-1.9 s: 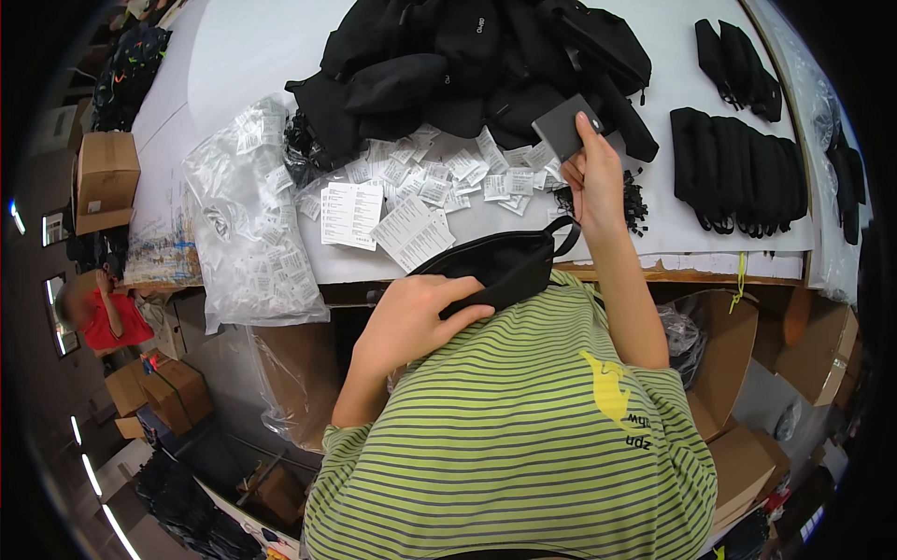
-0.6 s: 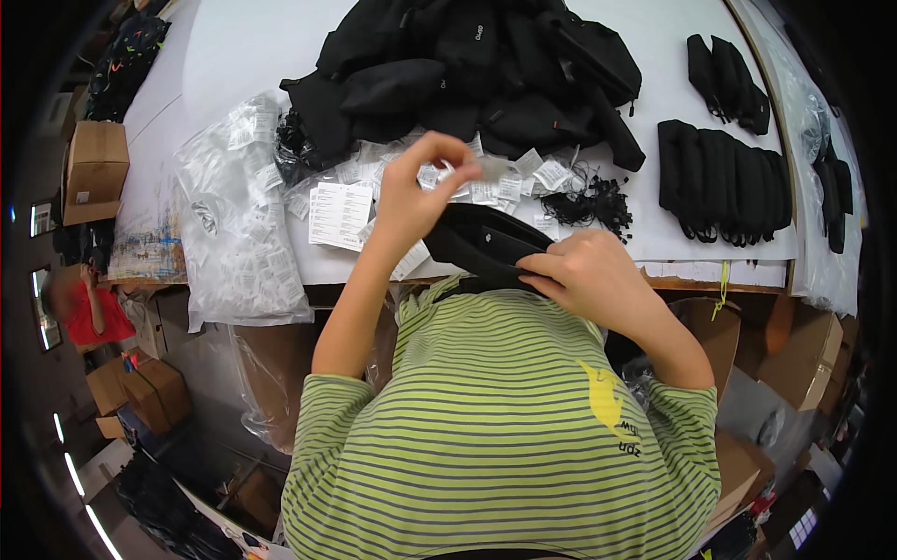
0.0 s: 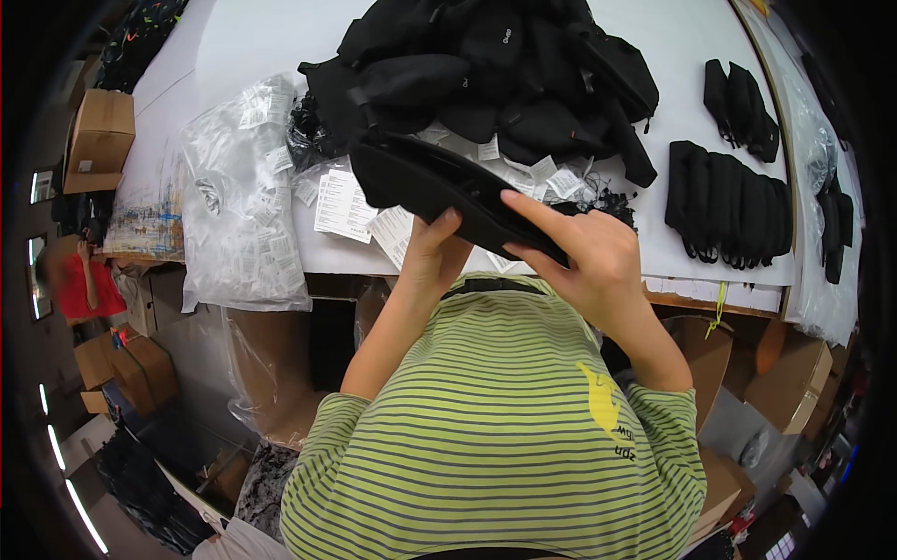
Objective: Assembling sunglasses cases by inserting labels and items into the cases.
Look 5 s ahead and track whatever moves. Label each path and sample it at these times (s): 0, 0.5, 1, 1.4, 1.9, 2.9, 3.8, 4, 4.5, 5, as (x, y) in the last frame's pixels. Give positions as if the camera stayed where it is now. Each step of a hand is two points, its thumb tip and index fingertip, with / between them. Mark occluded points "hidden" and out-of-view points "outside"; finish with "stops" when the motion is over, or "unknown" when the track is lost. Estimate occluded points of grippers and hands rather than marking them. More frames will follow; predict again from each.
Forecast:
black zippered sunglasses case: (448, 189) (450, 178) (448, 182) (492, 190) (541, 218) (500, 196) (541, 310) (584, 302) (822, 234) (775, 216)
left hand: (449, 216)/(458, 174) (474, 204)/(469, 167) (475, 204)/(467, 169) (488, 197)/(475, 160) (528, 214)/(524, 191) (462, 202)/(416, 140) (436, 316)/(450, 283) (443, 288)/(464, 257) (332, 229)/(327, 219) (362, 249)/(325, 222)
right hand: (521, 247)/(516, 207) (520, 248)/(524, 208) (520, 252)/(523, 214) (569, 201)/(550, 188) (585, 171)/(597, 166) (555, 242)/(553, 186) (561, 316)/(532, 288) (597, 303)/(572, 271) (813, 258)/(824, 253) (768, 235)/(776, 226)

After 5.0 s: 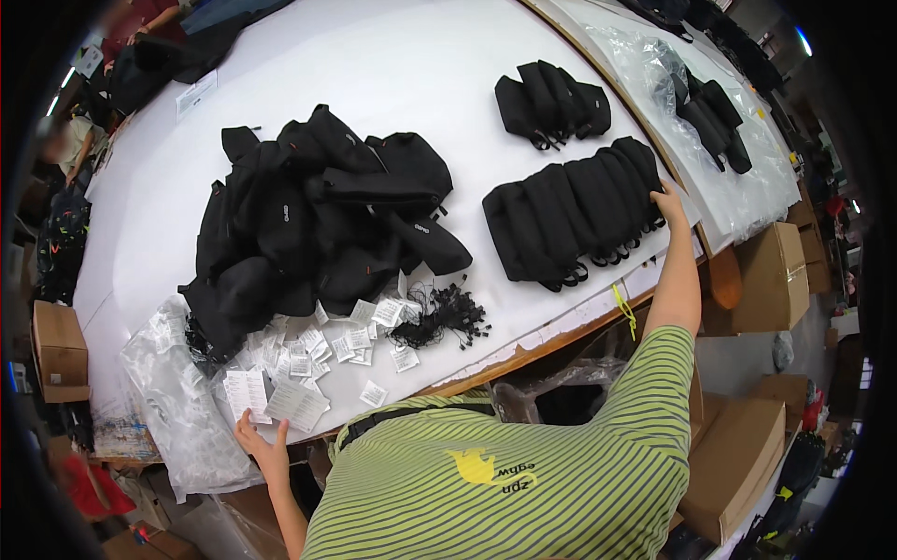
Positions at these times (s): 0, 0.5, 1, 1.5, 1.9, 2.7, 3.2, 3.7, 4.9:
black zippered sunglasses case: (642, 175) (617, 187) (609, 201) stops
gray and white hang tag: hidden hidden hidden (314, 387) (314, 387) (314, 390) (301, 386) (320, 402) (408, 342)
black tag string: hidden hidden hidden hidden hidden (411, 301) (349, 370) (331, 375) (403, 313)
left hand: (281, 422)/(246, 410) (274, 412)/(250, 402) (279, 406)/(258, 389) (311, 404)/(292, 369) (280, 387)/(258, 363) (315, 392)/(298, 366) (327, 391)/(295, 362) (326, 393)/(315, 383) (390, 304)/(390, 307)
right hand: (649, 196)/(655, 178) (626, 207)/(626, 191) (496, 271)/(496, 261) (411, 332)/(414, 324) (411, 329)/(415, 320) (418, 276)/(410, 288) (350, 361)/(360, 373) (335, 380)/(341, 379) (407, 322)/(407, 315)

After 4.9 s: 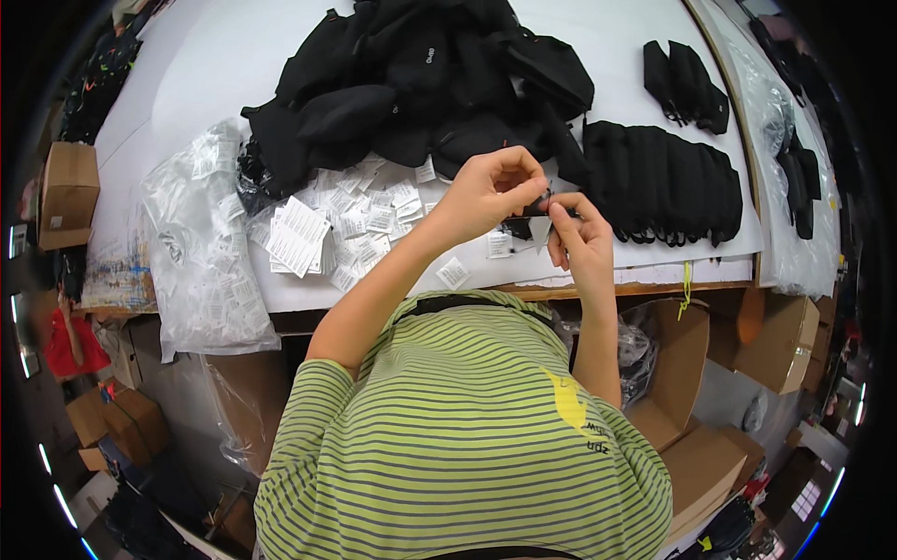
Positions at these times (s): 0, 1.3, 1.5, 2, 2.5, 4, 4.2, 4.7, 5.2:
black zippered sunglasses case: (479, 141) (433, 165) (438, 173) (434, 181) (433, 176) (428, 174) (439, 176) (482, 243) (479, 251)
gray and white hang tag: (540, 231) (469, 229) (475, 233) (456, 252) (472, 248) (472, 243) (497, 237) hidden hidden
black tag string: (547, 200) (440, 215) (442, 214) (449, 220) (452, 227) (448, 230) hidden hidden hidden
left hand: (543, 185)/(535, 189) (430, 221)/(427, 216) (410, 215)/(406, 212) (431, 232)/(430, 223) (441, 232)/(438, 228) (445, 246)/(437, 242) (474, 271)/(468, 263) (471, 231)/(488, 207) (459, 258)/(459, 245)
right hand: (549, 210)/(544, 204) (451, 225)/(451, 216) (467, 220)/(471, 206) (471, 225)/(473, 215) (461, 232)/(463, 228) (467, 216)/(466, 221) (476, 166)/(475, 161) (489, 198)/(491, 165) (484, 226)/(487, 186)

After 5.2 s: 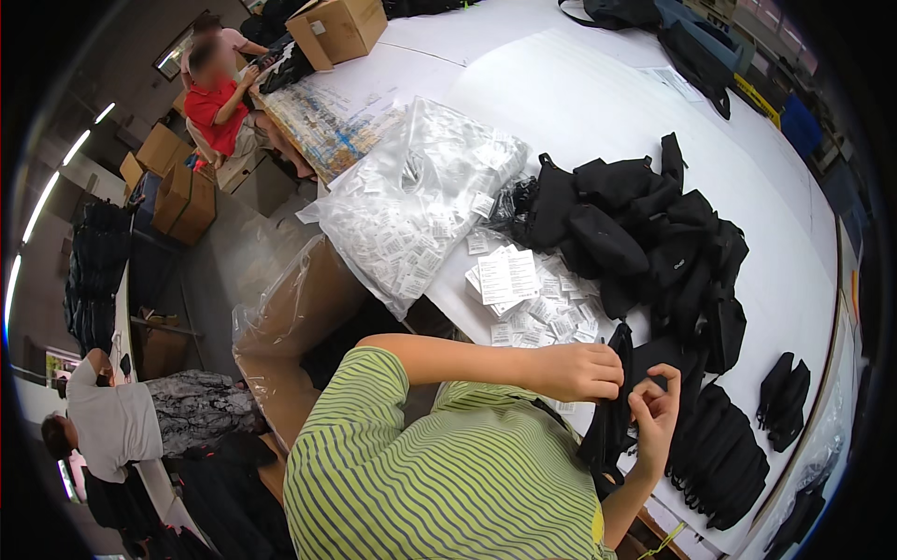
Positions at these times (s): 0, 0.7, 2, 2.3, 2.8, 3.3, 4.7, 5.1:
black zippered sunglasses case: (610, 403) (600, 416) (581, 413) (572, 410) (544, 387) (557, 392) (571, 390) (579, 384)
gray and white hang tag: hidden hidden hidden hidden (641, 419) (673, 362) hidden hidden
small white silica gel packet: hidden hidden hidden hidden hidden hidden (574, 306) (591, 286)
left hand: (598, 397)/(611, 390) (574, 412)/(580, 401) (557, 426)/(582, 427) (548, 421)/(565, 420) (527, 395)/(528, 388) (541, 392)/(540, 378) (571, 316)/(569, 303) (591, 288)/(595, 281)
right hand: (631, 392)/(653, 372) (618, 406)/(634, 385) (610, 396)/(618, 378) (613, 399)/(613, 375) (619, 434)/(637, 408) (679, 363)/(663, 367) (579, 428)/(592, 420) (588, 418)/(597, 411)

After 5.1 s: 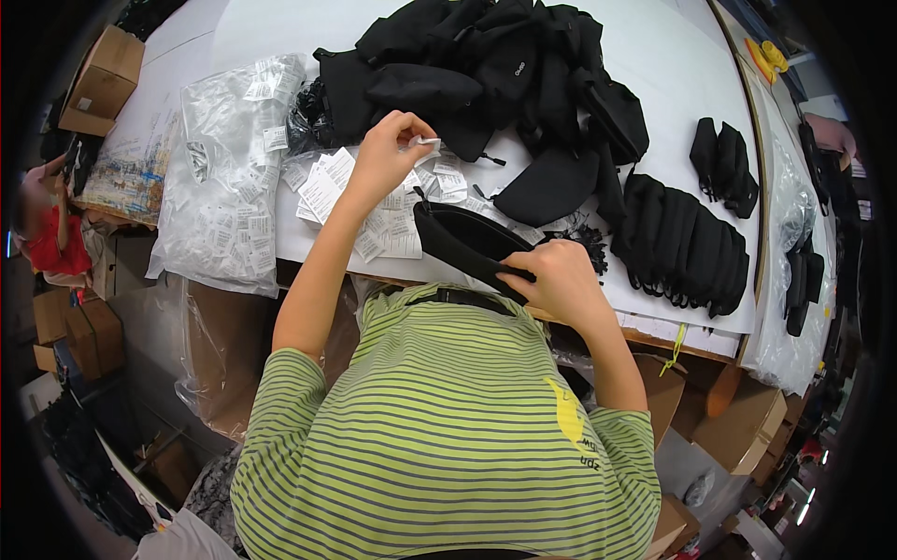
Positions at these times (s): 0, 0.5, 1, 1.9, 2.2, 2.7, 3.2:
black zippered sunglasses case: (474, 249) (487, 232) (462, 180) (482, 209) (450, 177) (447, 181) (448, 173)
left hand: (428, 144)/(429, 135) (477, 221)/(467, 213) (461, 182)/(451, 156) (484, 179)/(489, 177) (443, 146)/(456, 146) (436, 146)/(448, 147) (426, 146)/(443, 146)
right hand: (506, 279)/(512, 265) (504, 253)/(508, 242) (502, 227)/(510, 215) (520, 210)/(526, 201) (496, 264)/(500, 254) (487, 248)/(499, 244) (503, 244)/(506, 197)

